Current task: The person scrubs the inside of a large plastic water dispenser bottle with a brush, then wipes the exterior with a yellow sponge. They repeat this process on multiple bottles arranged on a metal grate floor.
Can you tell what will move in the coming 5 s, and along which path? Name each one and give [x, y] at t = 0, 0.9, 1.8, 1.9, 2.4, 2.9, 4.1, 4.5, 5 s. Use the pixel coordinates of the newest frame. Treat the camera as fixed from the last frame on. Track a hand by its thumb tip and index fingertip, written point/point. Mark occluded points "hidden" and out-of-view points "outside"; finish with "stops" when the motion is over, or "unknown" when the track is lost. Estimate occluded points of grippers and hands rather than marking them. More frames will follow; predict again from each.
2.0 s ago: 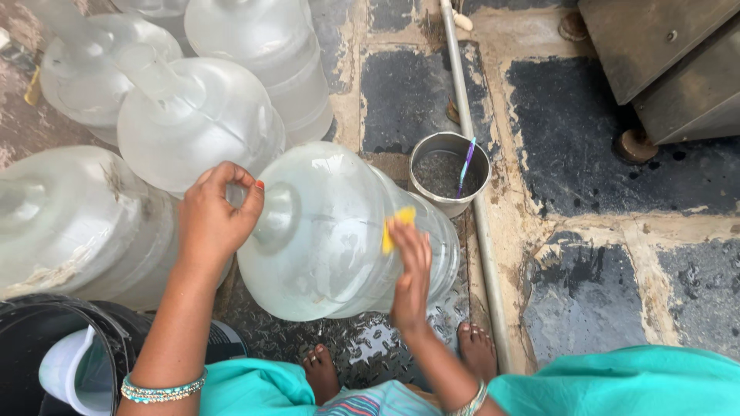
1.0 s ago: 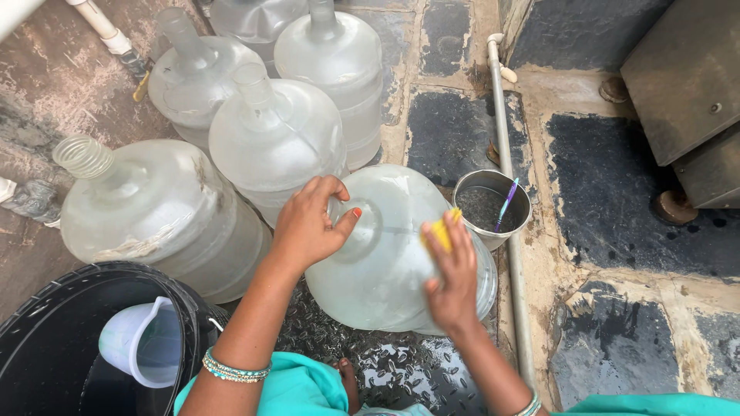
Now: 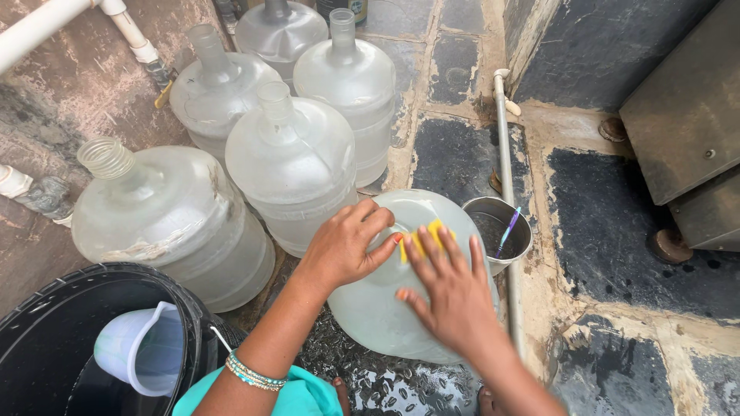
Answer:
large clear plastic water bottle: [407, 277] [395, 274] [402, 265] [403, 266] [408, 262] [403, 261] [391, 259] [396, 263] [388, 264]
yellow sponge: [423, 240] [395, 318] [448, 241] [444, 226] [452, 290] [469, 274] hidden [491, 291] [470, 266]
left hand: [397, 240]/[388, 224] [365, 199]/[350, 209] [351, 198]/[345, 202] [356, 197]/[348, 203] [347, 188]/[338, 198] [343, 187]/[336, 196] [327, 191]/[325, 202] [314, 193]/[306, 204] [306, 193]/[296, 202]
right hand: [395, 289]/[402, 238] [371, 389]/[369, 327] [462, 291]/[452, 239] [488, 237]/[444, 228] [439, 333]/[454, 281] [485, 282]/[469, 265] [499, 310]/[456, 318] [537, 300]/[487, 285] [477, 281]/[470, 266]

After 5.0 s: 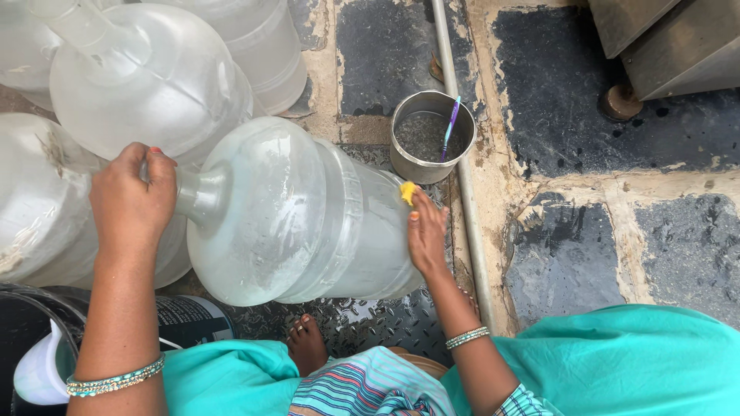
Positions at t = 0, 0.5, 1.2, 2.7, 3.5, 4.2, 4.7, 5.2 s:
large clear plastic water bottle: [303, 214] [309, 214] [306, 209] [308, 204] [304, 209] [281, 217] [281, 219] [287, 222]
yellow sponge: [408, 193] [363, 202] hidden [340, 157] [305, 267] [259, 285] [230, 250] [224, 201]
left hand: [160, 151]/[158, 163] [153, 150]/[161, 168] [140, 152]/[150, 169] [172, 151]/[164, 158] [181, 157]/[173, 160] [195, 173]/[187, 168] [197, 172]/[189, 169] [183, 157]/[174, 160]
right hand: [415, 209]/[412, 191] [371, 265]/[366, 213] [478, 216]/[434, 219] [378, 183]/[345, 153] [277, 357]/[304, 262] [250, 371]/[232, 296] [234, 362]/[223, 261] [202, 330]/[217, 216]

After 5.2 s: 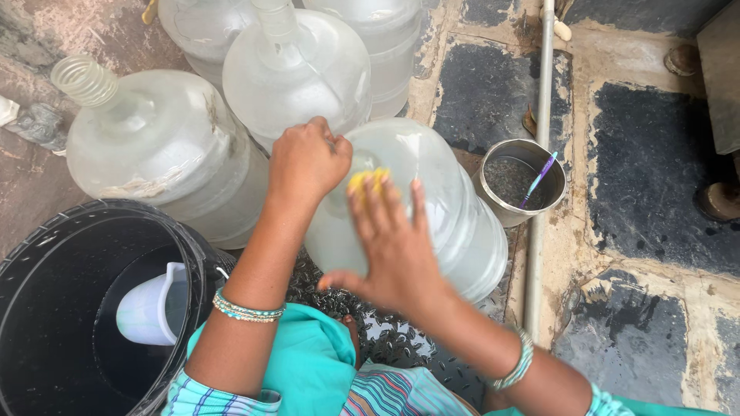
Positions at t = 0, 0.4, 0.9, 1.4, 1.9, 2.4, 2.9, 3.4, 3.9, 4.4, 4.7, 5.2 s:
yellow sponge: [368, 181] [453, 169] [461, 187] [466, 207] [455, 251] [491, 231] [496, 237] [507, 246] [503, 255] [512, 253] [484, 235] [498, 234]
left hand: [340, 139]/[327, 140] [333, 144]/[321, 144] [336, 145]/[324, 146] [335, 151]/[327, 150] [328, 146]/[320, 146] [326, 148]/[318, 148] [320, 153]/[313, 151] [316, 154]/[310, 151] [313, 155]/[307, 154] [315, 153]/[306, 154] [310, 158]/[300, 154] [315, 152]/[305, 150]
right hand: [323, 284]/[356, 193] [448, 229]/[454, 172] [457, 240]/[463, 187] [456, 259]/[470, 208] [420, 296]/[451, 247] [488, 258]/[493, 226] [513, 248]/[499, 232] [541, 251]/[506, 245] [498, 269]/[510, 250] [531, 264]/[516, 257] [476, 284]/[487, 238] [476, 263]/[501, 231]

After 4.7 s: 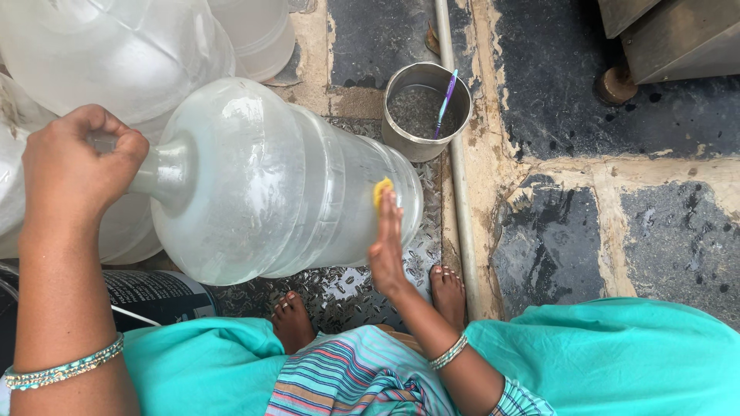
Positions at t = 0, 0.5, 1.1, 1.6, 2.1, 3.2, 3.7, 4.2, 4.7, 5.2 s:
large clear plastic water bottle: [280, 185] [279, 180] [286, 184] [300, 189] [302, 185] [280, 189] [283, 191] [289, 186] [291, 181] [294, 179]
yellow sponge: [383, 192] [402, 185] [427, 202] [440, 191] [360, 191] [326, 176] [331, 143] [297, 109] [339, 126] [370, 109]
left hand: [133, 144]/[121, 141] [132, 136]/[123, 135] [146, 139]/[135, 140] [156, 140]/[128, 152] [172, 148]/[133, 141] [178, 133]/[157, 137] [183, 135]/[160, 138] [193, 140]/[170, 140] [190, 139]/[169, 140] [197, 134]/[173, 135]
right hand: [379, 249]/[390, 193] [381, 223]/[407, 181] [435, 211]/[435, 202] [471, 188]/[441, 196] [362, 208]/[365, 183] [328, 243]/[338, 164] [341, 186]/[348, 135] [294, 168]/[299, 116] [379, 144]/[344, 126] [424, 117]/[422, 103]

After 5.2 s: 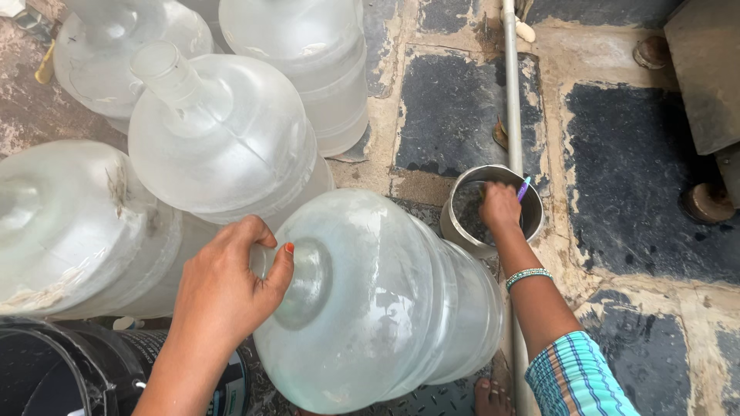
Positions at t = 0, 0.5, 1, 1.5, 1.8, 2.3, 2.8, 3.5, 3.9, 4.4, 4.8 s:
large clear plastic water bottle: [372, 300] [373, 291] [363, 308] [355, 328] [347, 328] [316, 368] [348, 349] [357, 308] [364, 300] stops
yellow sponge: [453, 228] [476, 209] [494, 194] [398, 270] [371, 280] [381, 234] [348, 295] [397, 303] [353, 359] [471, 285] [461, 271]
left hand: [287, 249]/[266, 247] [291, 247]/[268, 243] [288, 246]/[267, 245] [290, 249]/[270, 245] [289, 246]/[269, 242] [275, 295]/[262, 231] [294, 296]/[288, 249] [272, 236]/[268, 235] [265, 236]/[259, 236] [258, 243]/[257, 241] [250, 249]/[250, 246]
right hand: [489, 204]/[487, 190] [476, 214]/[479, 206] [519, 187]/[521, 166] [398, 289]/[402, 260] [372, 286]/[369, 245] [385, 274]/[376, 232] [308, 405]/[328, 309] [369, 378]/[390, 292] outside/[341, 383] [476, 306]/[471, 263] [469, 304]/[463, 260]

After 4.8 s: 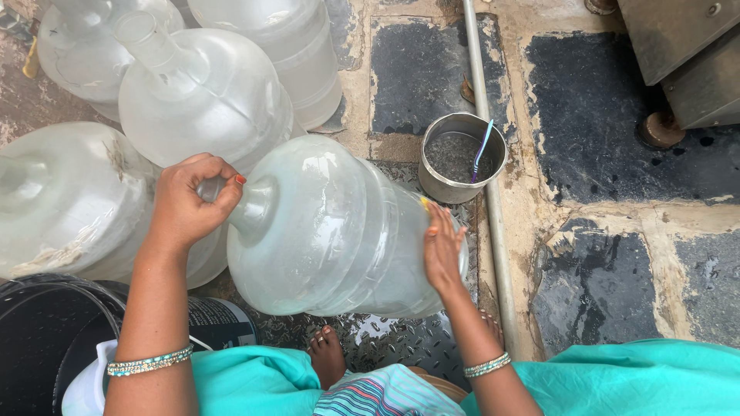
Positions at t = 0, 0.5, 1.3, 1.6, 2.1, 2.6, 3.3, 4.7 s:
large clear plastic water bottle: [339, 228] [337, 225] [337, 229] [338, 223] [339, 222] [339, 222] [326, 226] [321, 230]
yellow sponge: [427, 206] [414, 225] [449, 229] [387, 227] [385, 209] [379, 241] [350, 286] [258, 232]
left hand: [235, 186]/[235, 185] [227, 182]/[225, 179] [222, 187]/[224, 185] [223, 182]/[219, 181] [230, 181]/[225, 180] [230, 177]/[225, 179] [253, 177]/[235, 171] [235, 158]/[224, 164]
right hand: [433, 227]/[431, 201] [412, 269]/[415, 225] [449, 247]/[450, 224] [383, 282]/[398, 230] [384, 266]/[388, 205] [346, 306]/[373, 245] [308, 355]/[336, 291] [227, 326]/[239, 237]

